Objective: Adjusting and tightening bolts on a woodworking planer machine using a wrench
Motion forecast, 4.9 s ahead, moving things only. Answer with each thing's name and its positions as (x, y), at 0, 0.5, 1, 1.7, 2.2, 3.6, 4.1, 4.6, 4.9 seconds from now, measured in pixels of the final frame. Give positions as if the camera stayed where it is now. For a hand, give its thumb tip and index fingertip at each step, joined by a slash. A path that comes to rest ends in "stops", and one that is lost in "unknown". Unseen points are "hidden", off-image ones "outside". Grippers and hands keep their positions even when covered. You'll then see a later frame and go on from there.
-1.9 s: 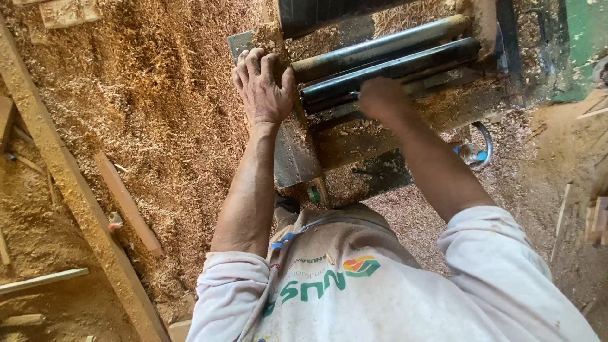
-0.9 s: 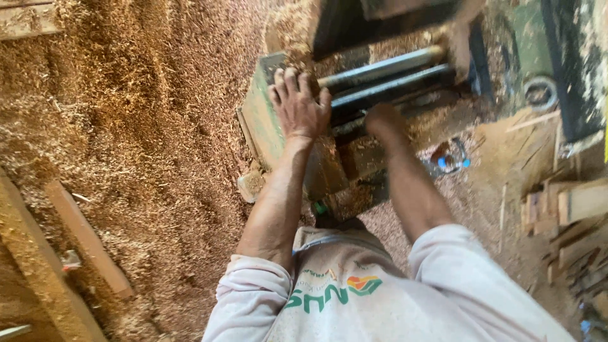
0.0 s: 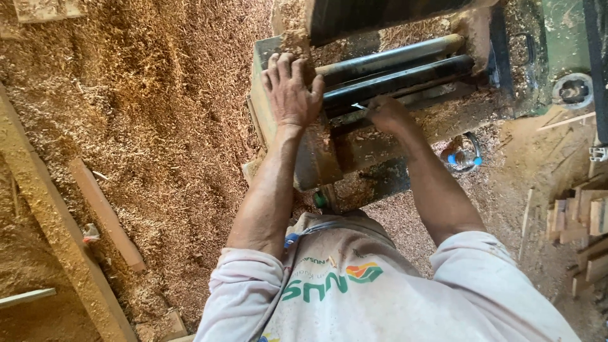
silver wrench: (360, 106) (361, 102) (354, 104) (355, 107) hidden (342, 107) (341, 110) (339, 110) (354, 127)
right hand: (367, 113)/(367, 114) (367, 104)/(370, 103) (360, 106)/(370, 108) (358, 107)/(361, 117) (344, 127)/(348, 131) (346, 107)/(351, 110) (347, 111)/(349, 116) (349, 115)/(348, 118) (336, 119)/(335, 129)

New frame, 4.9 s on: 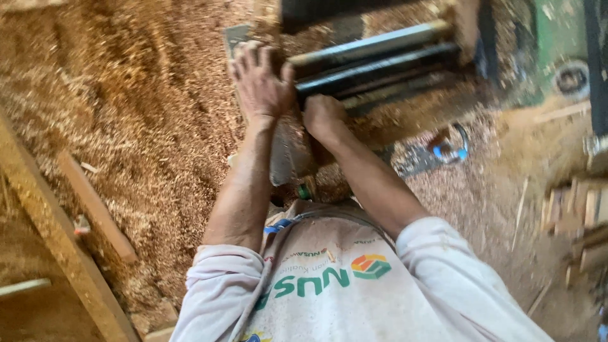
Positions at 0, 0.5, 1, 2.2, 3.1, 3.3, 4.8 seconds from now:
silver wrench: (331, 118) (356, 146) (379, 172) (386, 159) stops
small dark metal tool: (352, 168) (352, 168) (352, 168) (373, 162) (345, 90) (340, 90) hidden
left hand: (290, 66)/(272, 53) (287, 66)/(275, 56) (287, 64)/(274, 55) (298, 58)/(289, 54) unknown
right hand: (312, 110)/(312, 120) (326, 114)/(326, 123) (391, 178)/(386, 177) (374, 175)/(367, 166) (343, 89)/(341, 91) (337, 92)/(334, 91) (327, 77)/(315, 84)

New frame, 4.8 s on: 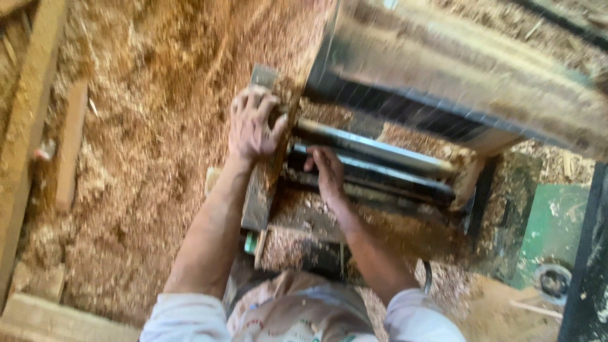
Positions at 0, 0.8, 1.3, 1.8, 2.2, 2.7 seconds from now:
right hand: (317, 152)/(306, 152) (284, 141)/(294, 122) (290, 151)/(297, 139) (311, 117)/(307, 109) (293, 128)/(299, 111) (293, 138)/(299, 125)

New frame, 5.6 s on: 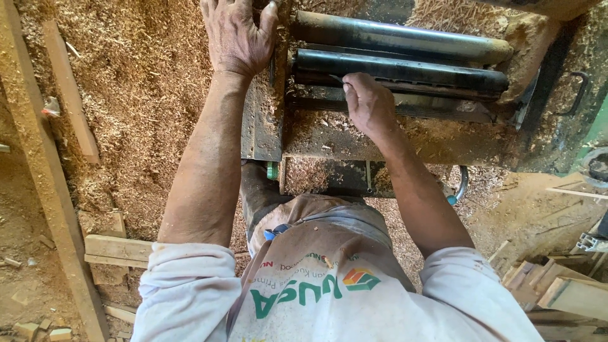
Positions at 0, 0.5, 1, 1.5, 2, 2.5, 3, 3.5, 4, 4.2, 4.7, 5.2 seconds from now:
small dark metal tool: (337, 80) hidden hidden hidden hidden (320, 83) (360, 73) (377, 91) (367, 86) (367, 86) hidden hidden
dark steel cutter cylinder: (401, 72) (401, 72) (401, 72) (405, 73) (417, 72) (408, 78) stops
right hand: (347, 84)/(345, 82) (342, 87)/(340, 80) (325, 77)/(330, 77) (286, 66)/(290, 60) (296, 46)/(299, 42) (302, 102)/(303, 103) (378, 86)/(369, 76) (398, 94)/(386, 89) (374, 87)/(375, 83) (374, 89)/(376, 90) (362, 82)/(363, 85) (368, 90)/(363, 94)

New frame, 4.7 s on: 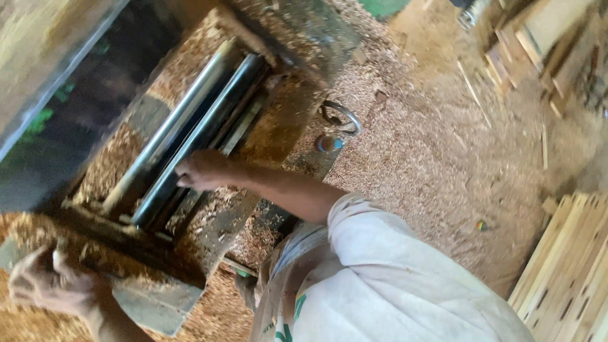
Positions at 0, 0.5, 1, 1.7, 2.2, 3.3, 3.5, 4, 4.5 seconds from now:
left hand: (55, 245)/(49, 246) (52, 250)/(42, 252) (60, 242)/(35, 257) (68, 247)/(45, 252) (63, 254)/(44, 257) (61, 256)/(42, 257) (63, 255)/(44, 258) (60, 255)/(44, 257) (57, 258)/(42, 258)
right hand: (182, 179)/(186, 179) (189, 179)/(190, 186) (183, 199)/(183, 207) (205, 168)/(207, 162) (204, 163)/(202, 158) (179, 200)/(185, 197) (193, 183)/(201, 182) (215, 139)/(220, 139) (210, 144)/(214, 145)

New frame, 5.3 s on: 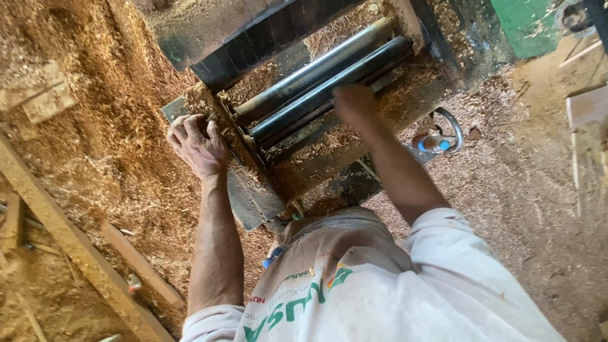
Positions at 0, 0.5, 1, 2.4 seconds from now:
right hand: (332, 104)/(335, 107) (342, 105)/(338, 103) (338, 101)/(337, 100) (314, 118)/(311, 130)

